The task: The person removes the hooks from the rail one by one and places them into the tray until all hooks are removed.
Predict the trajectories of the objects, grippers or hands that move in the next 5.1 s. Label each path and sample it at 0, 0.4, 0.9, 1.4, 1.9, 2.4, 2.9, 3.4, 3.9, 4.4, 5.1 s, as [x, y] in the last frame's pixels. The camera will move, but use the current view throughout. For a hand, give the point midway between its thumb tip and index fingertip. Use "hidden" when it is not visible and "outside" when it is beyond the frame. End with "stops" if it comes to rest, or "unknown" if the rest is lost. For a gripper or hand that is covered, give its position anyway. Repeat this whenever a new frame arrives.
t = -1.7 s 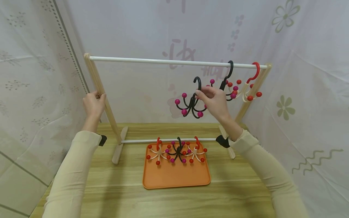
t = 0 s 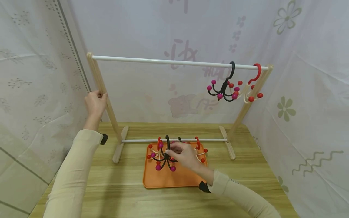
black multi-prong hook with magenta balls: [166, 155] [164, 166] [163, 172] [159, 174] stops
right hand: [162, 152] [158, 162] [155, 168] [152, 172] [152, 170] [170, 143] [193, 108] [222, 77] [226, 73] [225, 73] [229, 68]

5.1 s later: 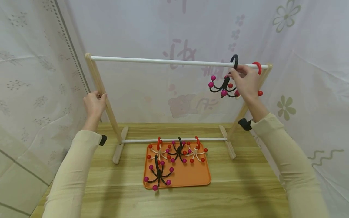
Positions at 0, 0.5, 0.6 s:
right hand: [228, 67] [226, 71] [224, 73]

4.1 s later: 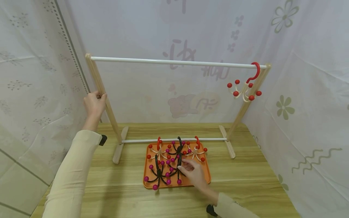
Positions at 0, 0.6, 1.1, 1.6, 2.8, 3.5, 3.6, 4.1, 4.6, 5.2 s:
cream multi-prong hook with red balls: [245, 87] [245, 87] [245, 87] [245, 87] [247, 87] [237, 96] [234, 100] [224, 118] [217, 136] [209, 152]
right hand: [176, 164] [210, 116] [233, 90] [254, 74] [252, 72] [242, 83] [239, 87] [229, 109] [220, 129] [211, 147]

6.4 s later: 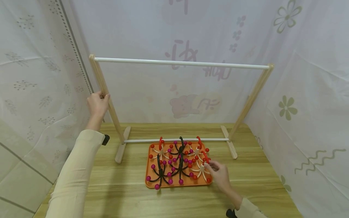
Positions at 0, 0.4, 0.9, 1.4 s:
right hand: [201, 165] [200, 165] [199, 164] [209, 153]

